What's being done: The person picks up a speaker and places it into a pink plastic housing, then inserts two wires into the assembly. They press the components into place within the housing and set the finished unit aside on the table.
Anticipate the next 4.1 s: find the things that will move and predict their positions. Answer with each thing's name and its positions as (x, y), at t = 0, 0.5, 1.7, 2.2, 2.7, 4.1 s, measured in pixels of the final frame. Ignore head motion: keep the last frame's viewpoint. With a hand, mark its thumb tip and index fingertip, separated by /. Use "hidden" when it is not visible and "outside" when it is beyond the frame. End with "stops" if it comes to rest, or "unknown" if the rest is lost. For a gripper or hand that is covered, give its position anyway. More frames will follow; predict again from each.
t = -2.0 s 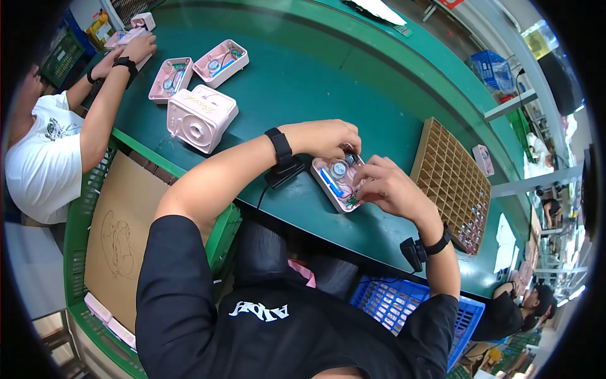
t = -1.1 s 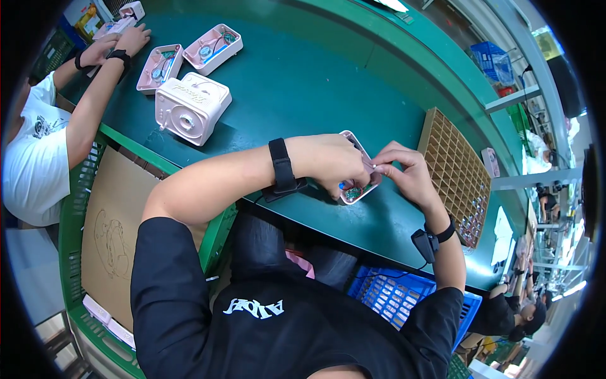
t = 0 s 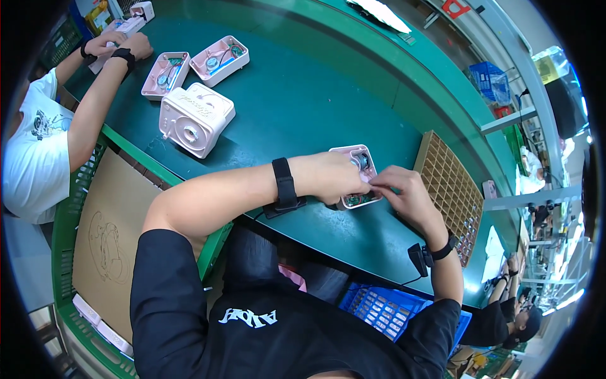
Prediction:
pink plastic housing: (355, 176) (351, 178) (351, 182) (405, 76) stops
pink plastic housing: (189, 125) (189, 125) (189, 125) (189, 125) (190, 126) (373, 167)
left hand: (340, 193)/(354, 193) (337, 194)/(343, 194) (339, 146)/(341, 149) (385, 227)/(397, 221) (378, 224)/(389, 222) (369, 185)/(387, 137)
right hand: (377, 188)/(374, 182) (360, 196)/(356, 192) (357, 221)/(348, 213) (267, 133)/(268, 102) (212, 150)/(219, 126) (367, 149)/(373, 148)

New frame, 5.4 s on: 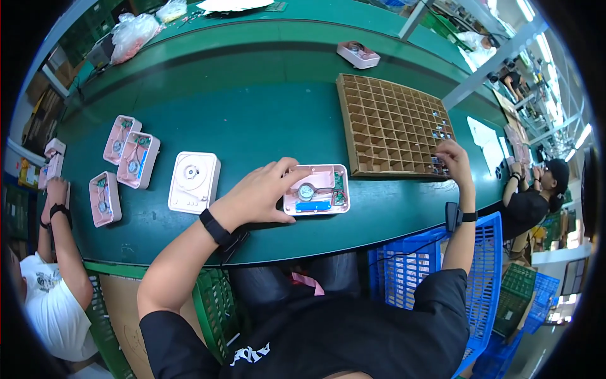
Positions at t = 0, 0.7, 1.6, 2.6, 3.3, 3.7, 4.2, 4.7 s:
pink plastic housing: (316, 189) (315, 201) (315, 193) (310, 200) (307, 203) (306, 200) (298, 201) (287, 183)
small round wired speaker: (439, 161) (305, 183) (300, 178) (299, 182) (297, 186) (293, 185) (291, 174) (290, 162)
left hand: (292, 219)/(310, 171) (304, 191)/(303, 178) (295, 186)/(292, 176) (291, 192)/(289, 185) (291, 194)/(293, 183) (285, 193)/(287, 182) (286, 191)/(290, 179) (295, 218)/(300, 204)
right hand: (438, 153)/(438, 147) (328, 164)/(327, 166) (334, 216)/(325, 156) (318, 225)/(311, 165) (316, 224)/(310, 177) (326, 194)/(320, 183) (326, 193)/(321, 189) (322, 196)/(315, 188)

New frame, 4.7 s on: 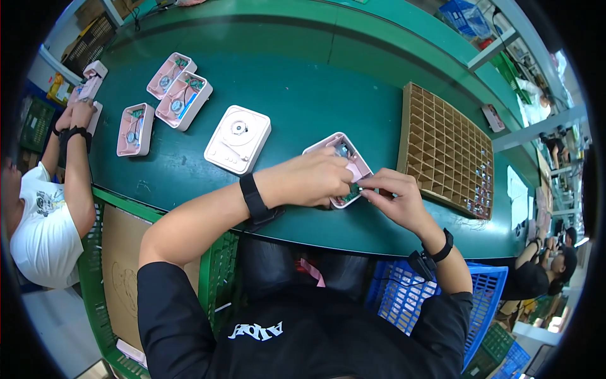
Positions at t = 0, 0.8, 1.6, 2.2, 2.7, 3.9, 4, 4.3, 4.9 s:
pink plastic housing: (338, 170) (317, 162) (331, 170) (326, 178) (319, 178) (451, 68) stops
pink plastic housing: (238, 139) (238, 139) (238, 139) (238, 139) (238, 139) (347, 158) (345, 159) (334, 167) (335, 180)
small round wired speaker: (343, 151) (340, 137) (350, 145) (339, 146) (335, 144) hidden hidden hidden hidden
left hand: (331, 207)/(340, 195) (318, 190)/(331, 179) (346, 135)/(336, 114) (343, 136)/(347, 130) (341, 133)/(338, 130) (321, 175)/(345, 117) (318, 176)/(343, 117) (303, 186)/(333, 135) (313, 195)/(327, 150)
right hand: (365, 194)/(361, 184) (353, 182)/(349, 176) (356, 178)/(361, 154) (356, 197)/(364, 137) (351, 196)/(359, 130) (358, 201)/(374, 141) (357, 200)/(373, 141) (390, 180)/(398, 147) (477, 179)/(482, 176)

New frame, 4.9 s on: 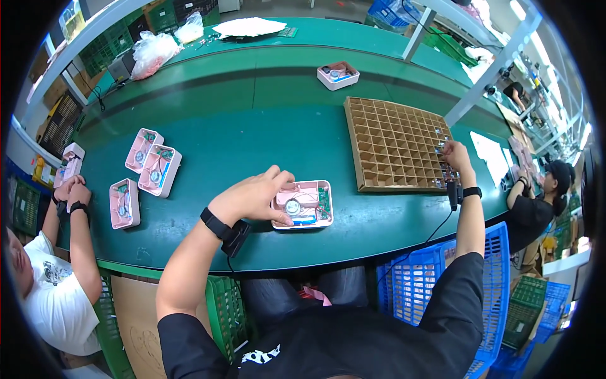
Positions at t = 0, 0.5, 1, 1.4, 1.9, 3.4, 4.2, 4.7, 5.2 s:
small round wired speaker: hidden hidden hidden (442, 145) (324, 150) (291, 184) (291, 192) stops
right hand: (442, 157)/(446, 152) (448, 149)/(451, 148) (450, 148)/(451, 148) (441, 134)/(445, 137) (351, 136)/(347, 146) (328, 157)/(324, 173) (320, 171)/(313, 181) stops

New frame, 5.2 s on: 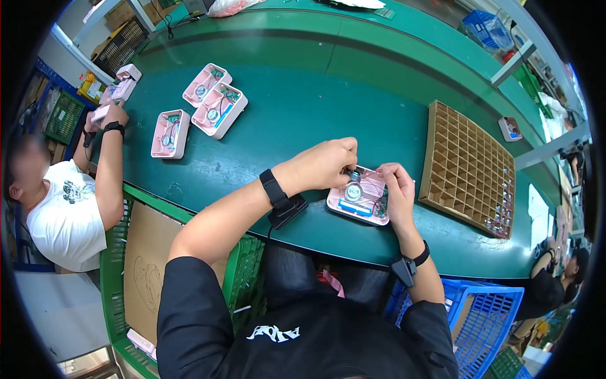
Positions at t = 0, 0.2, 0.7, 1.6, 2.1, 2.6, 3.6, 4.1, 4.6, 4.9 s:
pink plastic housing: (360, 195) (360, 196) (362, 198) (349, 169) (343, 166) (337, 166) (330, 178) (340, 108) (407, 59) (407, 59)
pink plastic housing: (220, 110) (220, 110) (220, 110) (220, 110) (220, 110) (220, 110) (220, 110) (241, 136) (271, 151) (305, 160)
small round wired speaker: (354, 176) (355, 178) hidden hidden (365, 147) (362, 146) hidden hidden hidden hidden
left hand: (346, 180)/(347, 172) (347, 179)/(348, 174) (360, 206)/(374, 193) (349, 177)/(364, 179) (341, 184)/(353, 183) (335, 182)/(355, 188) (336, 170)/(356, 178) (293, 141)/(288, 115) (301, 155)/(304, 126) (312, 146)/(310, 118)
right hand: (385, 169)/(380, 175) (386, 168)/(381, 173) (408, 180)/(404, 164) (378, 181)/(375, 178) (372, 180)/(367, 176) (369, 188)/(364, 182) (367, 184)/(361, 177) (368, 144)/(352, 122) (454, 151)/(459, 141) (510, 186)/(511, 181)

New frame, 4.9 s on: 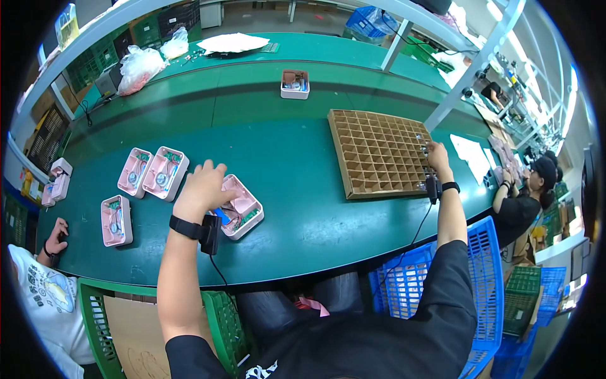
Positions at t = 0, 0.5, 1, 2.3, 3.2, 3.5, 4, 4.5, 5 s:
pink plastic housing: (235, 207) (280, 230) (281, 236) stops
small round wired speaker: hidden hidden (399, 108) (301, 198) (295, 203) (283, 209) (273, 217) stops
left hand: (237, 193)/(227, 170) (264, 203)/(265, 194) (269, 211)/(270, 206) (294, 208)/(290, 197) (286, 205)/(284, 200) (276, 212)/(272, 205) (268, 222)/(265, 216) (267, 220)/(267, 214) (275, 217)/(278, 215)
right hand: (426, 146)/(425, 142) (426, 138)/(429, 141) (420, 115)/(417, 117) (308, 209)/(306, 182) (297, 206)/(300, 191) (292, 248)/(306, 198) (290, 259)/(302, 198) (291, 258)/(299, 200) (292, 261)/(296, 205)

